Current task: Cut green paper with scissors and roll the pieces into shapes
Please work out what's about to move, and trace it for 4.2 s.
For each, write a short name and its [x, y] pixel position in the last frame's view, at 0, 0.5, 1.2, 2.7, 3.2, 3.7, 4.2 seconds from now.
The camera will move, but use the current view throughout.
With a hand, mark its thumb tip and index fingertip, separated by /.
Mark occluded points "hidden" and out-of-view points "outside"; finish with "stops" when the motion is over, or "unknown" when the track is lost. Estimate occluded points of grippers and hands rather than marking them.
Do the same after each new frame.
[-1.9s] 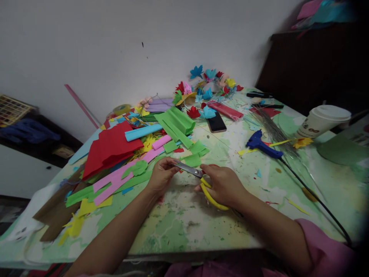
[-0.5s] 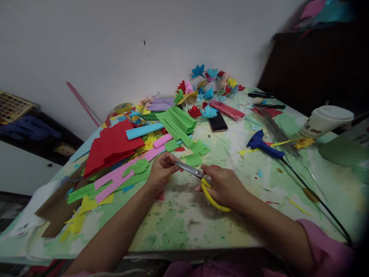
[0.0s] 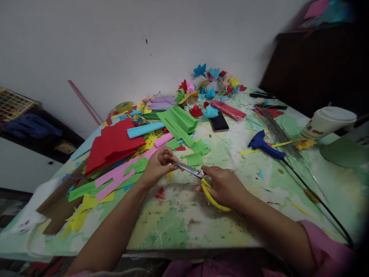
scissors with yellow and red handles: [206, 179] [205, 179] [210, 163] [204, 176] [204, 176] [227, 155] [230, 158]
small green paper flower cutout: [174, 162] [175, 163] [177, 158] [179, 163] [180, 163] [184, 162] [187, 164]
left hand: [180, 167]/[172, 156] [178, 168]/[173, 156] [177, 158]/[174, 155] [182, 164]/[179, 160] [182, 164]/[179, 160] [183, 162]/[183, 158] [189, 168]/[188, 161]
right hand: [198, 187]/[201, 173] [198, 184]/[205, 177] [208, 169]/[212, 158] [199, 183]/[202, 169] [199, 182]/[203, 170] [228, 159]/[231, 152] [190, 171]/[189, 172]

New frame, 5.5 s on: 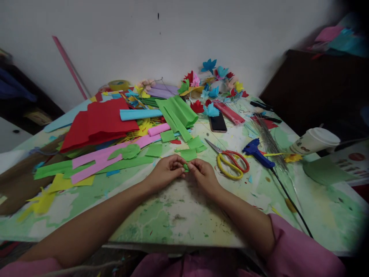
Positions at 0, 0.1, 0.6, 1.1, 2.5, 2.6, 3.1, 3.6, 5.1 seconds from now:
left hand: [186, 171]/[186, 165] [184, 170]/[186, 164] [185, 170]/[188, 167] [189, 173]/[186, 173] [189, 174]/[181, 178] stops

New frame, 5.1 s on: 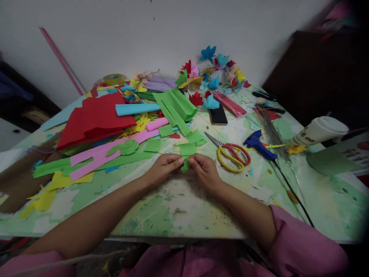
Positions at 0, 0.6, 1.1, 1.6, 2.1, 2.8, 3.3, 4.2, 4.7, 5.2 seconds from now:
left hand: [185, 161]/[181, 172] [186, 163]/[183, 170] [187, 163]/[183, 170] [187, 163]/[183, 170] [187, 162]/[183, 169] [184, 158]/[182, 164] [181, 154]/[185, 161] [187, 161]/[184, 163] [186, 160]/[181, 165] [182, 156]/[179, 161]
right hand: [188, 159]/[188, 168] [190, 158]/[189, 167] [190, 159]/[189, 168] [189, 159]/[189, 168] [192, 157]/[191, 160] [192, 156]/[195, 166] [192, 158]/[195, 167] [192, 156]/[193, 166] [190, 159]/[193, 167] [195, 155]/[193, 163]

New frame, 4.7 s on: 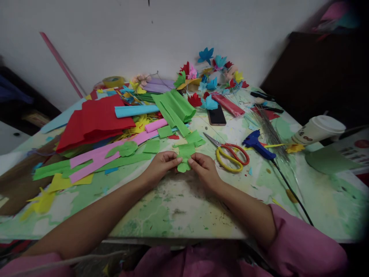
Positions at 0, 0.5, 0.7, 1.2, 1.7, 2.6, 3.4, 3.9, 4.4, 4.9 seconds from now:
small green paper flower cutout: [183, 165] [184, 161] [182, 159] [181, 158] [183, 160] [183, 160] [149, 153] [128, 148] stops
left hand: [185, 160]/[180, 165] [181, 157]/[178, 162] [180, 154]/[176, 159] [178, 153]/[172, 159] [181, 155]/[176, 161] [180, 157]/[176, 161] [123, 140]/[126, 139] [190, 162]/[192, 160] [190, 159]/[186, 158] [187, 157]/[187, 158]

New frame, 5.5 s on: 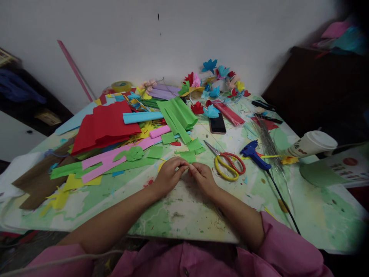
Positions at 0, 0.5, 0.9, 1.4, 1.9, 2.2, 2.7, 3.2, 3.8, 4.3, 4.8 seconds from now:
small green paper rectangle: [188, 156] [188, 156] [188, 156] [188, 156] [188, 156] [188, 156] [188, 156] [188, 156] [191, 154] [182, 162] [186, 164]
left hand: [187, 166]/[188, 168] [187, 168]/[190, 168] [186, 169]/[188, 170] [186, 169]/[188, 169] [186, 171]/[190, 170] [185, 172]/[190, 171] [184, 172]/[187, 171] [178, 157]/[178, 159] [183, 160]/[183, 162] [182, 160]/[183, 157] [188, 165]/[186, 163]
right hand: [190, 166]/[192, 177] [190, 165]/[191, 177] [188, 167]/[193, 178] [189, 166]/[193, 178] [189, 169]/[195, 181] [188, 170]/[196, 182] [188, 170]/[193, 184] [197, 160]/[195, 161] [195, 156]/[193, 158] [187, 168]/[184, 169] [189, 166]/[188, 167]

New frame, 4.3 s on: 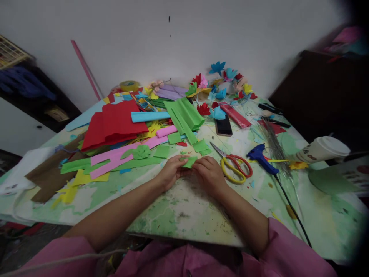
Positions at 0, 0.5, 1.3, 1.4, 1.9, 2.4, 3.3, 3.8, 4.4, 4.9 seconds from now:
small green paper rectangle: [190, 162] [194, 165] [195, 167] [194, 167] [193, 164] [193, 164] [194, 165] [199, 167] [190, 166] [191, 176]
left hand: [190, 160]/[191, 157] [196, 165]/[194, 164] [195, 163]/[196, 168] [198, 166]/[195, 168] [197, 166]/[191, 172] [197, 180]/[197, 177] [197, 169]/[190, 174] [194, 166]/[187, 173] [191, 166]/[183, 172] [189, 175]/[186, 173]
right hand: [194, 169]/[191, 169] [196, 167]/[195, 167] [197, 165]/[198, 169] [197, 165]/[198, 168] [196, 165]/[201, 173] [215, 152]/[216, 163] [199, 164]/[204, 175] [195, 167]/[202, 175] [196, 172]/[191, 169] [193, 183]/[193, 184]

